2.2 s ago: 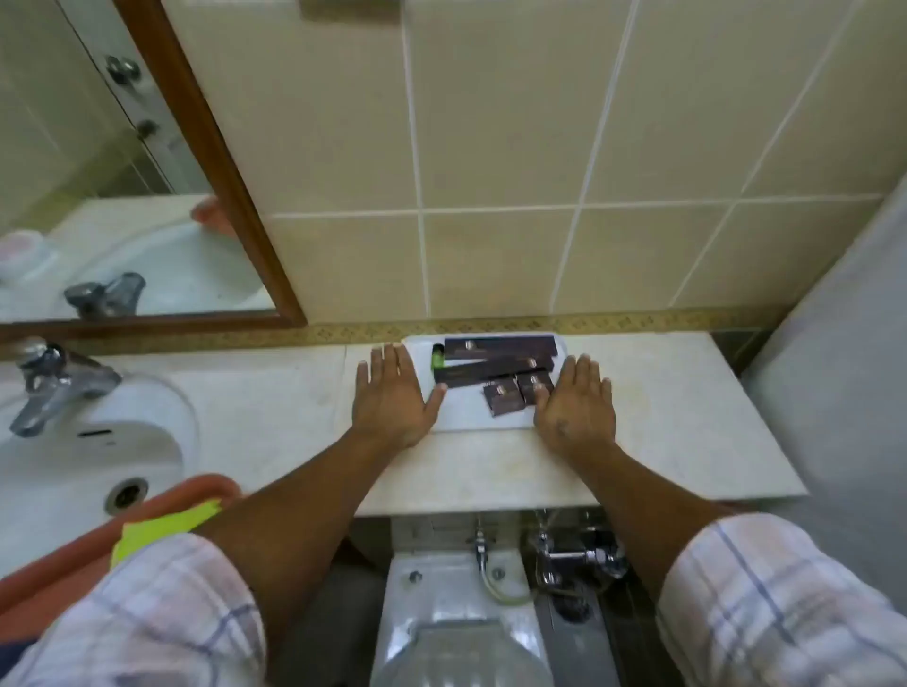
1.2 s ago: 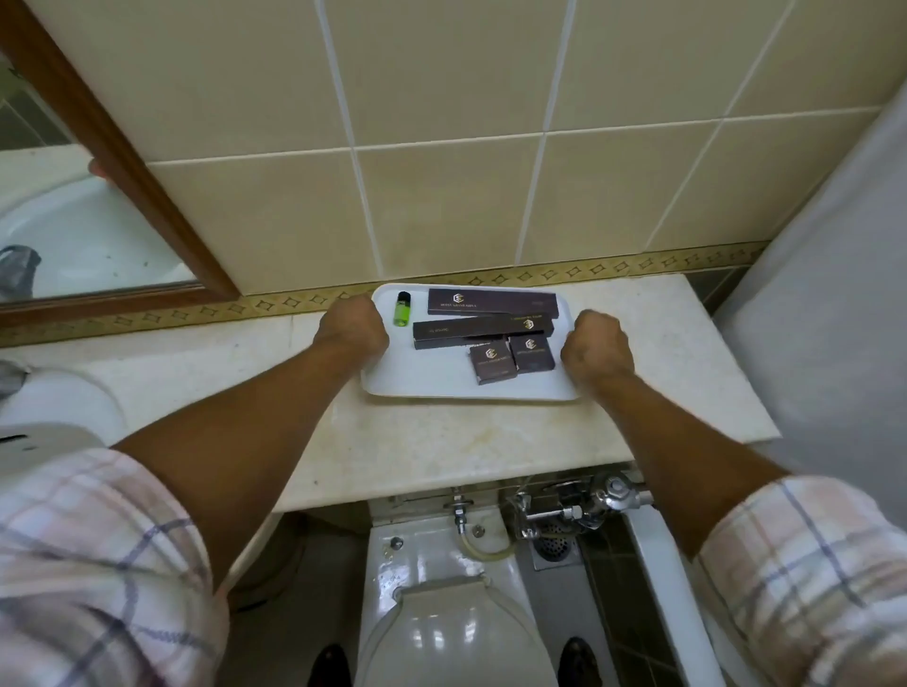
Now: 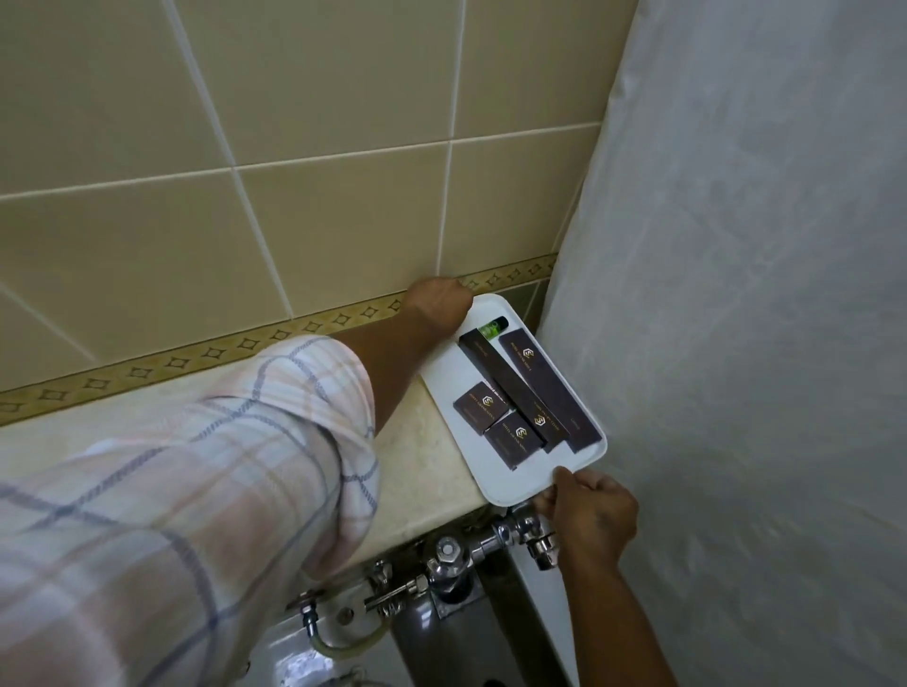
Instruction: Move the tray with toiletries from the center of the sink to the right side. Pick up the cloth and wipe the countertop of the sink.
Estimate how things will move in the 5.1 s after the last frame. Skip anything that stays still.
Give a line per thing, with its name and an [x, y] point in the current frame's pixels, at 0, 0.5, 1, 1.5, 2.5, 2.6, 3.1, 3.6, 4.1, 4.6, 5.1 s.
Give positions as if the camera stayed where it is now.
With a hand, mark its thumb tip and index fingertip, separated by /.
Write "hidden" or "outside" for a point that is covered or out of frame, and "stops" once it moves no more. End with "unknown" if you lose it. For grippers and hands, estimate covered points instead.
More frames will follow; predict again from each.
white tray with toiletries: [512, 399] [469, 395] stops
yellow-green cleaning cloth: hidden hidden hidden hidden outside outside outside outside outside [246, 527] [96, 609]
left hand: [445, 299]/[450, 303] [78, 526]/[23, 473] outside outside outside outside outside outside outside outside outside
right hand: [559, 474]/[561, 480] [45, 481]/[106, 414] outside outside [97, 526]/[154, 455] [102, 491]/[138, 431] outside outside outside [288, 492]/[286, 444] [164, 568]/[149, 515]

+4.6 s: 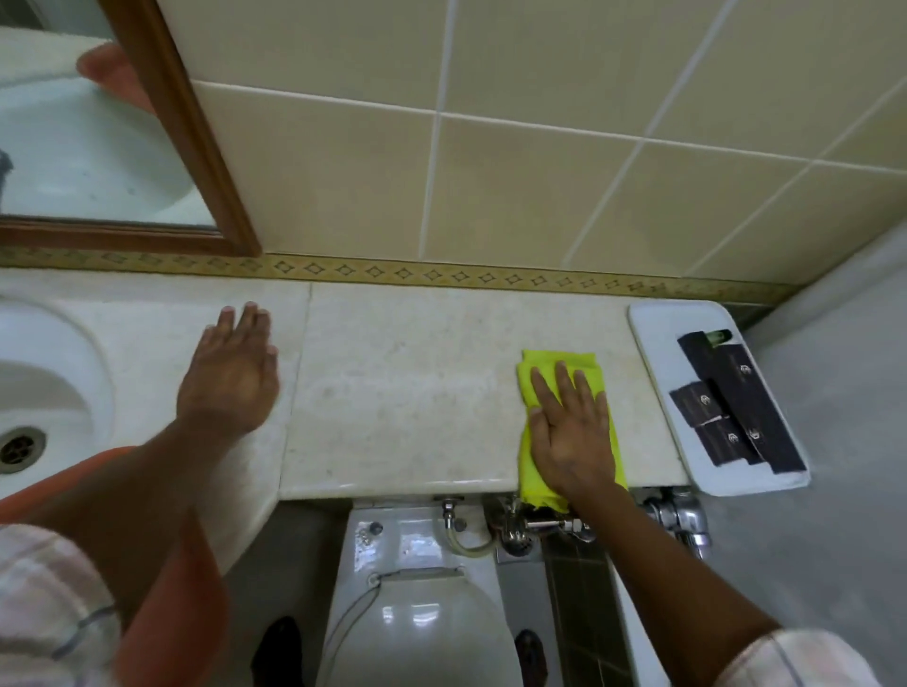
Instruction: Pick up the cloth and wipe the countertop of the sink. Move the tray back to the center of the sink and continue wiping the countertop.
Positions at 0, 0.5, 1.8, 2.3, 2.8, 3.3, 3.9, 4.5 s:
white tray with toiletries: [717, 397] [717, 397] [717, 397] [717, 397] [717, 397] [717, 397] [745, 406] [509, 364]
yellow-green cleaning cloth: [568, 428] [478, 438] [594, 362] [362, 407] [287, 358] [267, 334] stops
left hand: [271, 346]/[262, 311] [270, 346]/[260, 313] [306, 356]/[303, 317] [300, 352]/[304, 327] [274, 300]/[274, 283] [438, 316]/[441, 301] [658, 297]/[653, 296] [387, 369]/[370, 372]
right hand: [539, 411]/[539, 373] [448, 432]/[440, 389] [563, 347]/[566, 312] [304, 410]/[322, 363] [260, 400]/[269, 355] [687, 415]/[714, 409] [800, 478]/[804, 483] [603, 358]/[599, 356]

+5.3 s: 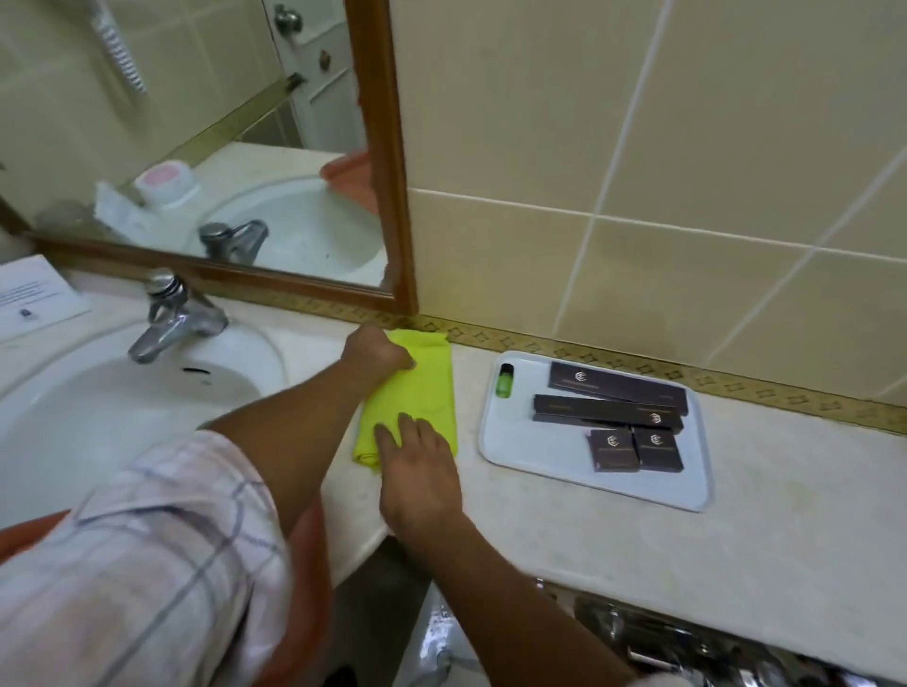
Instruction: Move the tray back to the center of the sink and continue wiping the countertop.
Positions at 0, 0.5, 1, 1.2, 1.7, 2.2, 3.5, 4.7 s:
yellow-green cleaning cloth: [411, 397] [529, 461] [821, 562] [817, 566] [846, 492] [888, 610] [851, 611] [229, 567]
left hand: [420, 366]/[387, 356] [516, 412]/[535, 394] [763, 496]/[774, 452] [682, 588]/[730, 580] [684, 583]/[736, 566] [687, 583]/[737, 564] [840, 545]/[826, 509] [174, 664]/[135, 623]
right hand: [393, 469]/[388, 435] [512, 558]/[504, 544] [829, 672]/[791, 595] [782, 539]/[782, 495] [807, 455]/[806, 423] [846, 579]/[831, 535] [871, 642]/[869, 681] [239, 538]/[249, 501]

